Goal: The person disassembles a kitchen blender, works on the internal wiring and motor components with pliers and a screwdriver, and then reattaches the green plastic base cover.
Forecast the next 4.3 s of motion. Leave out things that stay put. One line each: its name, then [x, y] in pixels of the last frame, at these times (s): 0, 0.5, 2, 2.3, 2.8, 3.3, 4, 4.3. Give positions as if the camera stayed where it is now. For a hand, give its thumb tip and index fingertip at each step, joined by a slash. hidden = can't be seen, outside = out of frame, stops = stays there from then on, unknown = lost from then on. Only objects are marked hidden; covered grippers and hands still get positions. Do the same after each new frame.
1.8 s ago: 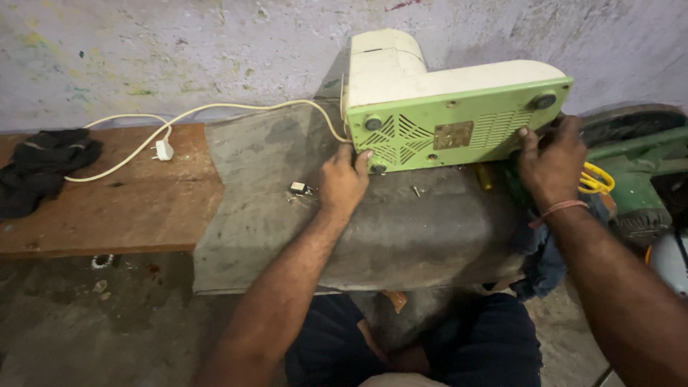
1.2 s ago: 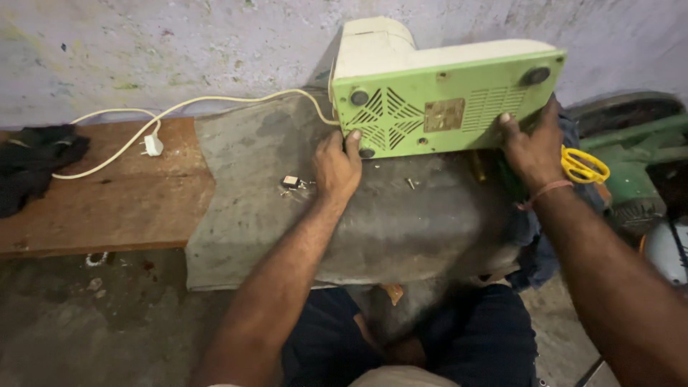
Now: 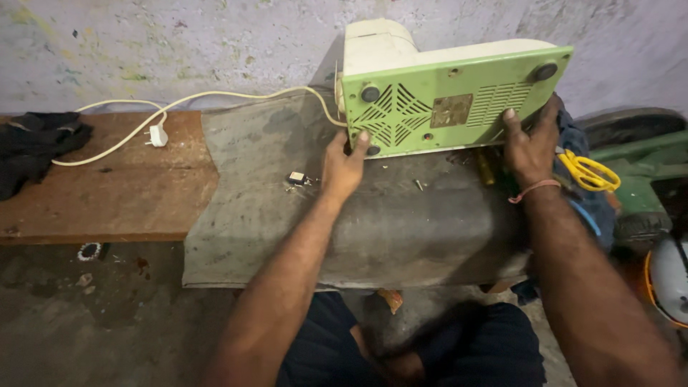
white blender body: [396, 54] [374, 32] [392, 37] [391, 41] [397, 47] [398, 44] [397, 50] [390, 44]
green plastic base cover: [453, 105] [459, 86] [467, 89] [469, 92] [473, 98] [470, 101] [467, 101] [461, 98]
left hand: [366, 133]/[361, 136] [368, 143]/[348, 109] [379, 145]/[350, 105] [369, 142]/[352, 108] [373, 147]/[358, 117] [367, 145]/[361, 117] [364, 141]/[361, 121] [358, 138]/[358, 119]
right hand: [510, 112]/[541, 89] [528, 109]/[550, 91] [526, 122]/[550, 109] [534, 117]/[553, 111] [531, 119]/[551, 112] [531, 122]/[548, 115] [524, 123]/[542, 116] [532, 120]/[545, 120]

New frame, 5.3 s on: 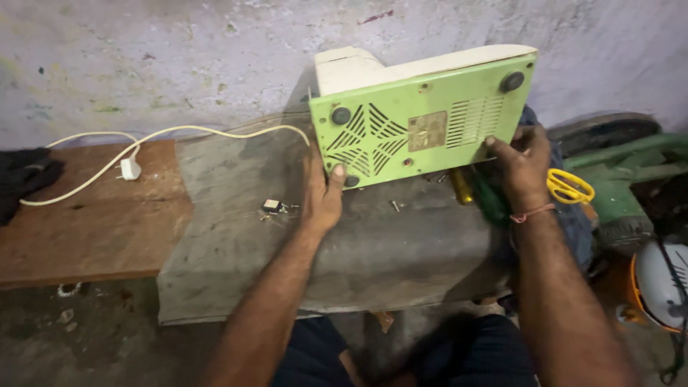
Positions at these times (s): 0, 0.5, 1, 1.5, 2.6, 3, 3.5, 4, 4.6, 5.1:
left hand: [342, 166]/[316, 135] [353, 166]/[308, 129] [360, 166]/[303, 138] [340, 160]/[301, 133] [340, 168]/[312, 134] [343, 167]/[318, 133] [348, 164]/[319, 131] [346, 166]/[317, 131] stops
right hand: [491, 141]/[511, 135] [481, 150]/[510, 137] [480, 149]/[505, 126] [483, 144]/[505, 124] [515, 129]/[506, 136] [506, 134]/[509, 134] [516, 129]/[519, 126] [512, 124]/[515, 122] stops

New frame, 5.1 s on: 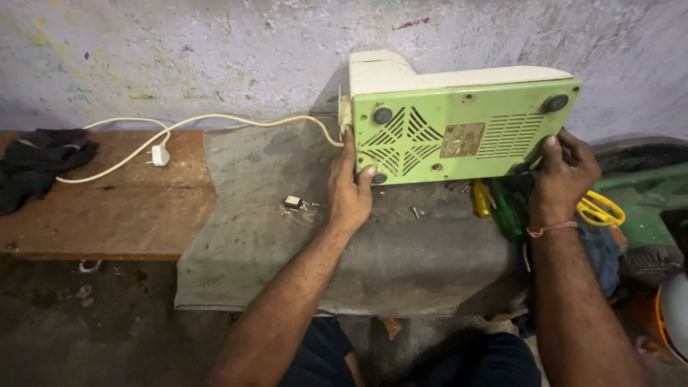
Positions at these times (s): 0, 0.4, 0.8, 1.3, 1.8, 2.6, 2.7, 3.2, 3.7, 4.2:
white blender body: [400, 78] [402, 77] [403, 78] [401, 77] [400, 78] [403, 83] [403, 84] [399, 84] [342, 103] [405, 120]
green plastic base cover: [462, 135] [463, 133] [465, 135] [464, 132] [459, 133] [463, 138] [463, 138] [455, 140] [465, 114] [457, 49]
left hand: [371, 167]/[347, 128] [372, 168]/[348, 128] [372, 169]/[349, 130] [369, 169]/[350, 130] [369, 168]/[348, 132] [371, 168]/[349, 142] [372, 166]/[351, 141] [373, 164]/[327, 89] [376, 125]/[331, 82] [364, 51]/[349, 83]
right hand: [550, 139]/[556, 129] [551, 138]/[557, 126] [545, 138]/[557, 123] [533, 145]/[555, 113] [525, 149]/[550, 112] [517, 146]/[529, 125] [512, 149]/[530, 125] [505, 152]/[534, 131] [527, 129]/[536, 120] [546, 49]/[580, 60]

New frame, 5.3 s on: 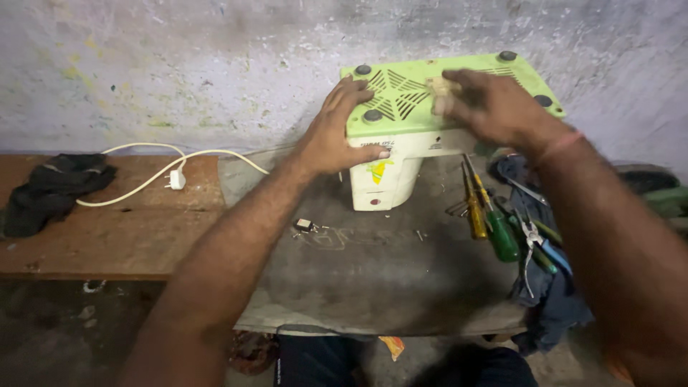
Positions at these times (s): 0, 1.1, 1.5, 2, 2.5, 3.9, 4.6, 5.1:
left hand: [381, 154]/[370, 92] [380, 158]/[371, 98] [353, 163]/[342, 128] [323, 233]/[321, 227] [331, 216]/[332, 208] [456, 122]/[461, 114] [458, 127]/[454, 116] [462, 126]/[456, 115]
right hand: [438, 117]/[453, 75] [409, 113]/[427, 83] [413, 232]/[429, 231] [414, 234]/[422, 231] [416, 234]/[423, 231] [418, 233]/[426, 231] [425, 229]/[437, 229] [469, 228]/[481, 220]

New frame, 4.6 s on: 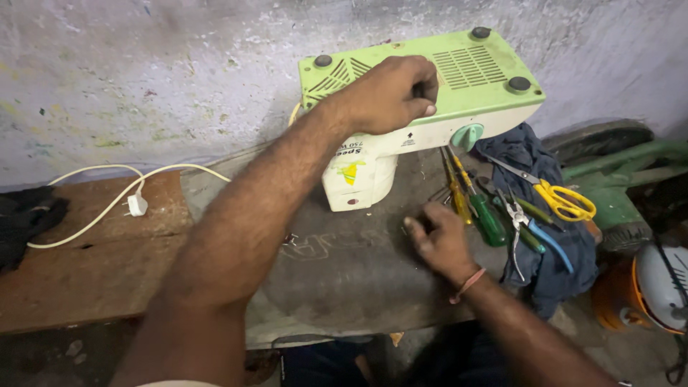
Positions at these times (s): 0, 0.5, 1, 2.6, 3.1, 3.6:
yellow-handled screwdriver: [456, 192] [456, 183] [495, 199] hidden [469, 1] [465, 4]
left hand: [428, 110]/[422, 98] [432, 108]/[425, 97] [430, 111]/[429, 104] [433, 90]/[442, 81] [428, 90]/[441, 81] [412, 71]/[435, 66]
right hand: [409, 220]/[421, 218] [454, 212]/[466, 202] [514, 197]/[528, 189] unknown

